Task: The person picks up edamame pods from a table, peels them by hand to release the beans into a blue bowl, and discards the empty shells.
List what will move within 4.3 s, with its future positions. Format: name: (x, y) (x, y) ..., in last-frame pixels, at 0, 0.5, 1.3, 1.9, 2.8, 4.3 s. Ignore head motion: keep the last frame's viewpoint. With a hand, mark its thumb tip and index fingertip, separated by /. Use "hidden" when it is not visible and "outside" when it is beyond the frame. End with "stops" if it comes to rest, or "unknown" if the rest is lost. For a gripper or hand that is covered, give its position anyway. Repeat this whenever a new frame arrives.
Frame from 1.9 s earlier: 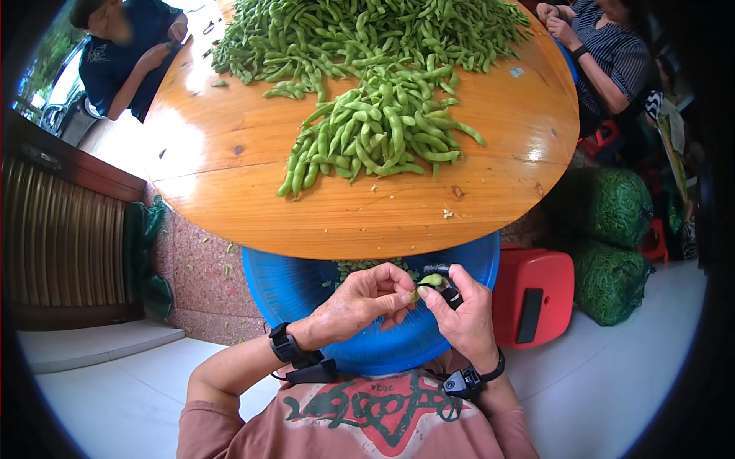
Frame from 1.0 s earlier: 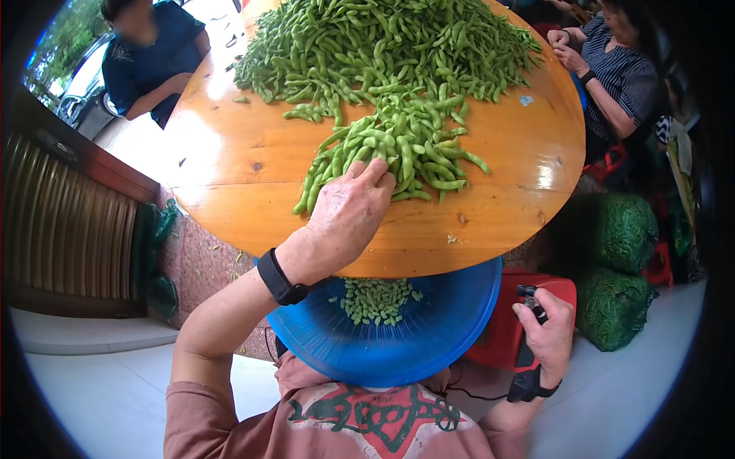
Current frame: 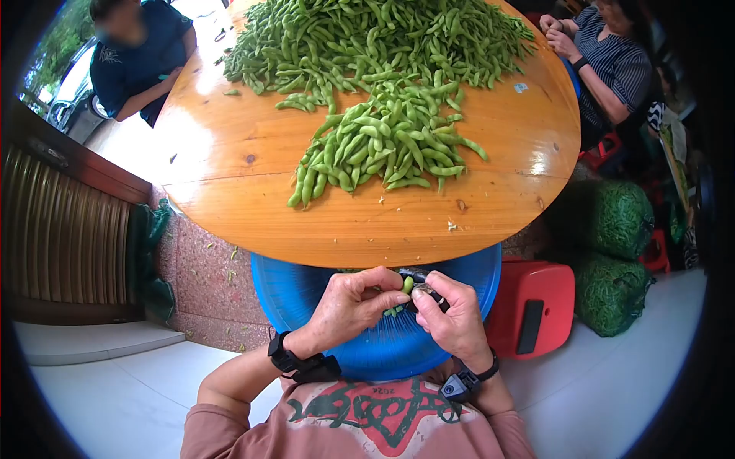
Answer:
green edamame pod: (408, 285) (411, 289) (414, 302) (410, 305) (417, 307) (405, 308)
left hand: (403, 298)/(402, 287) (401, 300)/(397, 297) (418, 311)/(410, 290) (408, 312)/(404, 307) (407, 305)/(400, 305) (408, 307)/(408, 314)
right hand: (415, 293)/(413, 294) (418, 302)/(418, 311) (423, 312)/(423, 307) (428, 314)/(426, 317) (428, 310)/(422, 316) (410, 298)/(415, 293)

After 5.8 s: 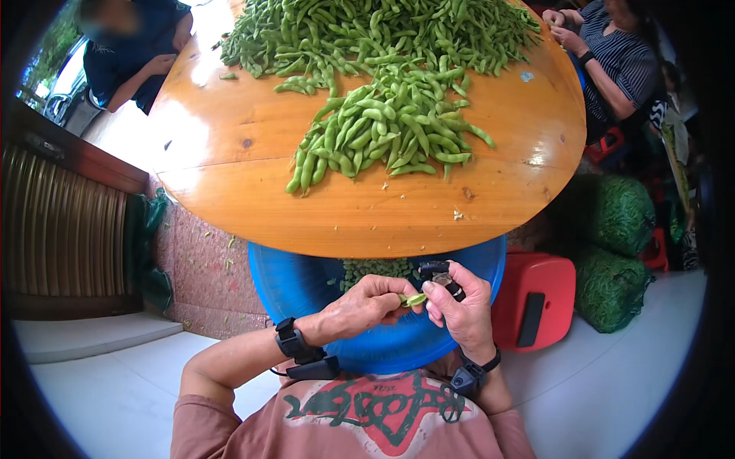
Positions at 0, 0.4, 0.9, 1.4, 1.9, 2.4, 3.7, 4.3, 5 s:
green edamame pod: (413, 301) (513, 315) hidden hidden hidden hidden hidden hidden hidden
green edamame pod: hidden hidden hidden (432, 226) (437, 259) (425, 299) (406, 275) (412, 288) (415, 280)
left hand: (404, 303)/(418, 308) (396, 337)/(400, 336) (377, 150)/(379, 140) (420, 237)/(426, 231) (415, 270)/(420, 262) (403, 305)/(409, 288) (403, 282)/(414, 287) (404, 291)/(414, 302) (420, 287)/(417, 296)
right hand: (425, 283)/(427, 284) (534, 300)/(531, 298) (512, 277)/(511, 274) (451, 257)/(442, 246) (442, 270)/(430, 270) (435, 294)/(422, 298) (420, 287)/(419, 279) (427, 291)/(424, 297) (426, 294)/(430, 291)

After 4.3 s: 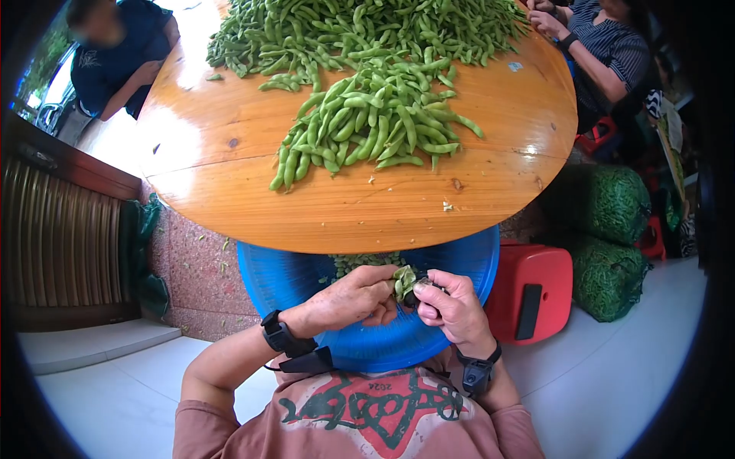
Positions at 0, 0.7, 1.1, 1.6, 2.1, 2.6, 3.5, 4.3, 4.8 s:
green edamame pod: (403, 282) (406, 275) (401, 272) (396, 271) (417, 314) (430, 274) hidden hidden hidden
green edamame pod: hidden hidden hidden hidden hidden hidden (422, 196) (415, 279) (409, 274)
long curved green edamame pod: (400, 161) (400, 161) (400, 161) (400, 161) (400, 161) (400, 161) (405, 167) (405, 179) (405, 179)
left hand: (395, 286)/(406, 297) (411, 282)/(409, 291) (403, 278)/(409, 281) (401, 283)/(411, 279) (399, 312)/(409, 304) (415, 292)/(416, 293) (414, 207)/(414, 197) (400, 277)/(397, 293) (397, 275)/(390, 280)
right hand: (419, 285)/(416, 291) (418, 288)/(422, 286) (415, 281)/(423, 281) (411, 279)/(419, 278) (472, 285)/(472, 285) (522, 297)/(532, 297) (460, 265)/(457, 268) (425, 280)/(421, 285) (423, 279)/(420, 284)

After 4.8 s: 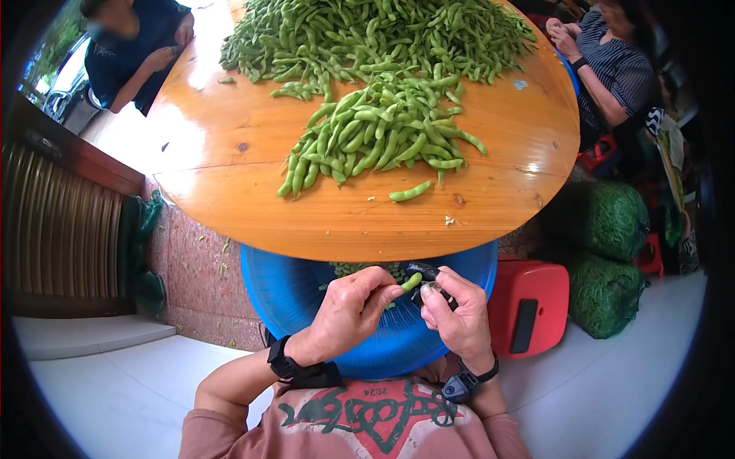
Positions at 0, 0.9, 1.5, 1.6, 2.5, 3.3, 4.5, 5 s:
green edamame pod: (410, 283) (406, 286) (412, 289) (411, 291) (412, 285) (402, 294) (394, 318) (394, 313)
left hand: (398, 285)/(392, 289) (394, 296)/(392, 290) (395, 296)/(407, 295) (399, 299)/(407, 298) (398, 293)/(402, 297) (397, 308)/(392, 297) (400, 305)/(401, 317) (399, 300)/(395, 306)
right hand: (423, 290)/(421, 294) (408, 298)/(409, 300) (427, 298)/(424, 298) (422, 303)/(418, 307) (415, 305)/(411, 307) (410, 311)/(409, 311) (406, 303)/(414, 302) (408, 305)/(407, 296)

